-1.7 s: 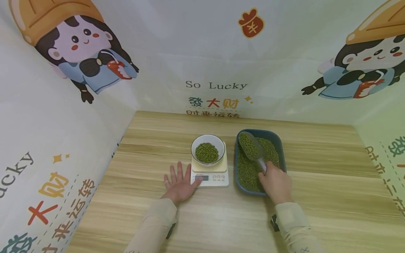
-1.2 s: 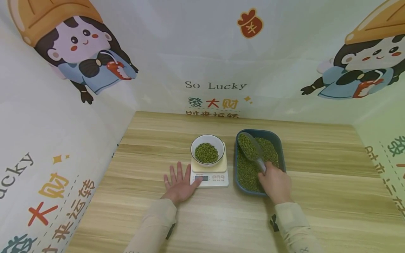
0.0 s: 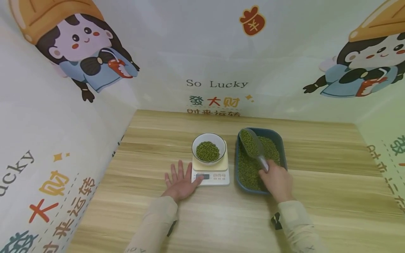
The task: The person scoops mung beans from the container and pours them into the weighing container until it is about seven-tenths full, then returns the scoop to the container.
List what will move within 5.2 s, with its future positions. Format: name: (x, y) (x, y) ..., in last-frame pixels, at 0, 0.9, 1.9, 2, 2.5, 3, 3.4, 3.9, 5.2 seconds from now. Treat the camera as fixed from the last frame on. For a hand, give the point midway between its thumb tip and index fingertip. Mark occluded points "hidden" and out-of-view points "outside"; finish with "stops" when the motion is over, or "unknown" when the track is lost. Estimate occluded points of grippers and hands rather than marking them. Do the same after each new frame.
translucent plastic scoop: (253, 146) (251, 136) (236, 140) (234, 142) (234, 142) (235, 142) (232, 142) (231, 140) (223, 136)
right hand: (255, 164) (254, 152) (246, 146) (244, 146) (243, 146) (245, 148) (246, 149) (243, 147) (233, 144)

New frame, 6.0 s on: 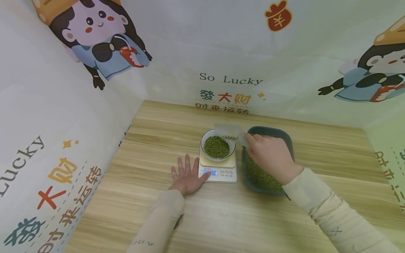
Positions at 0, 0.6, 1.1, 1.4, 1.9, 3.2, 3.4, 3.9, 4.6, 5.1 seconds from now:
translucent plastic scoop: (233, 134) (235, 133) (268, 133) (283, 161) (283, 179) (262, 151) stops
right hand: (240, 142) (242, 141) (273, 144) (288, 162) (284, 176) (262, 162) stops

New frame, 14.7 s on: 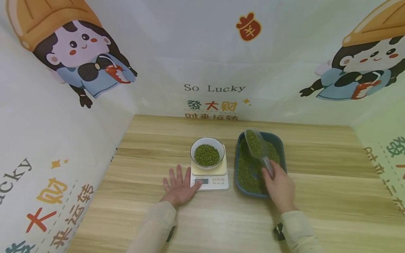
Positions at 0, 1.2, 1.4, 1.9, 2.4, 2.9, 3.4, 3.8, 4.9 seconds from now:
translucent plastic scoop: (258, 148) (233, 140) (230, 143) (228, 147) (225, 143) (229, 141) (277, 167) (279, 184) (268, 155)
right hand: (257, 162) (244, 147) (241, 146) (241, 150) (237, 144) (242, 145) (277, 163) (279, 175) (264, 162)

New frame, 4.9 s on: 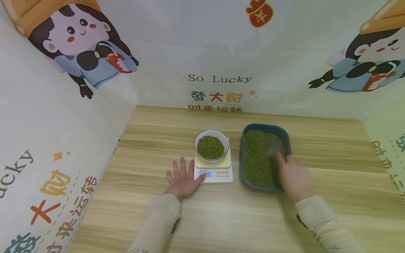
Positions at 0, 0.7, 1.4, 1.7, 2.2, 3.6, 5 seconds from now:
translucent plastic scoop: (274, 149) (264, 147) (258, 149) (257, 150) (258, 147) (252, 150) (253, 149)
right hand: (269, 156) (258, 159) (257, 160) (255, 163) (257, 159) stops

